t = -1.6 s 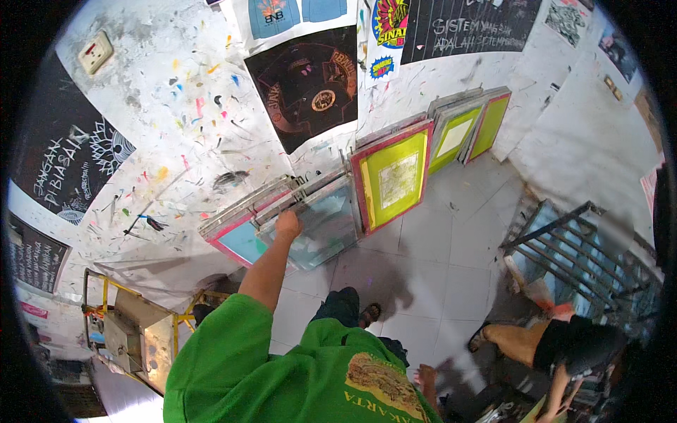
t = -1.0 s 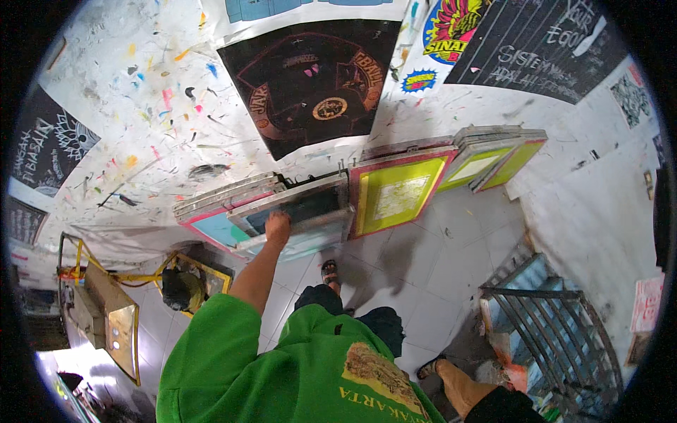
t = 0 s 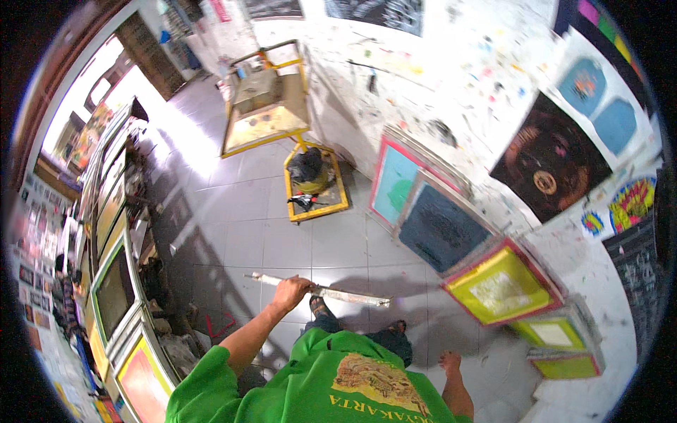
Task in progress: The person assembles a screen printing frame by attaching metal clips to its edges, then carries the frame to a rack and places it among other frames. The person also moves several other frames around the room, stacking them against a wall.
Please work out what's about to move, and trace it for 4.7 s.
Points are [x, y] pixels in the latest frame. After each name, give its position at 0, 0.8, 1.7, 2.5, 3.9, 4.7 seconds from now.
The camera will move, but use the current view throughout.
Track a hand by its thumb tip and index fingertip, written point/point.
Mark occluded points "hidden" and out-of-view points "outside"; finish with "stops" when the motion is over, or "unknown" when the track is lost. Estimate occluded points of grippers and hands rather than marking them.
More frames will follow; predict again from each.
pale teal screen printing frame: [320, 291] [233, 273] [198, 216] [189, 157] [236, 97] [251, 89]
left hand: [312, 288]/[312, 285] [200, 263]/[198, 262] [166, 204]/[166, 205] [170, 134]/[171, 135] [222, 76]/[223, 77] [237, 68]/[239, 68]
right hand: [442, 352]/[441, 353] [346, 305]/[351, 307] [272, 185]/[275, 190] [249, 134]/[251, 137] [216, 130]/[218, 134] [201, 128]/[202, 131]

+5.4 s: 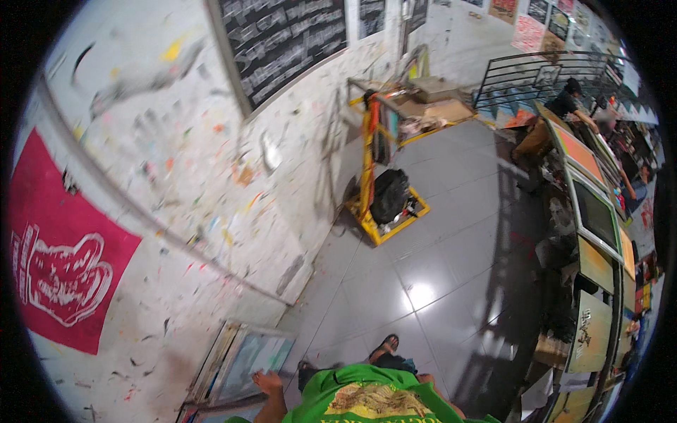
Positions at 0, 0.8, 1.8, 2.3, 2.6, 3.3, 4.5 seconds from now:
dark navy screen printing frame: hidden hidden [414, 100] [414, 100] [414, 100] [410, 94] [431, 108]
left hand: [270, 371]/[259, 368] [372, 291]/[361, 295] [470, 173]/[466, 175] [455, 151]/[452, 153] [444, 136]/[442, 140] [411, 86]/[405, 86] [442, 96]/[439, 97]
right hand: [412, 374]/[416, 377] [466, 322]/[462, 327] [509, 227]/[506, 234] [508, 185]/[507, 191] [500, 165]/[500, 170] [484, 135]/[484, 138] [466, 102]/[467, 105]

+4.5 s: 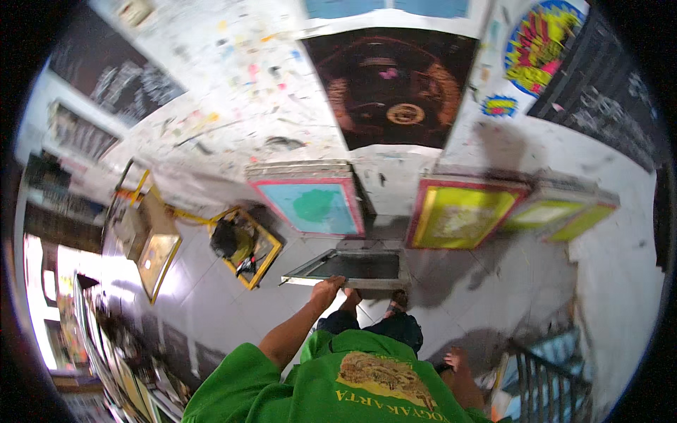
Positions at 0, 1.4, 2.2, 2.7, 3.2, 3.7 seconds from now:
dark navy screen printing frame: [349, 266] [213, 360] [163, 324] [140, 303] [121, 272] [114, 251]
left hand: [341, 285]/[345, 278] [190, 372]/[193, 374] [145, 336]/[147, 336] [122, 307]/[124, 309] [111, 275]/[114, 278] [103, 251]/[106, 253]
right hand: [452, 346]/[449, 348] [310, 298]/[318, 297] [216, 288]/[225, 290] [181, 274]/[187, 277] [115, 272]/[117, 267] [109, 253]/[110, 252]

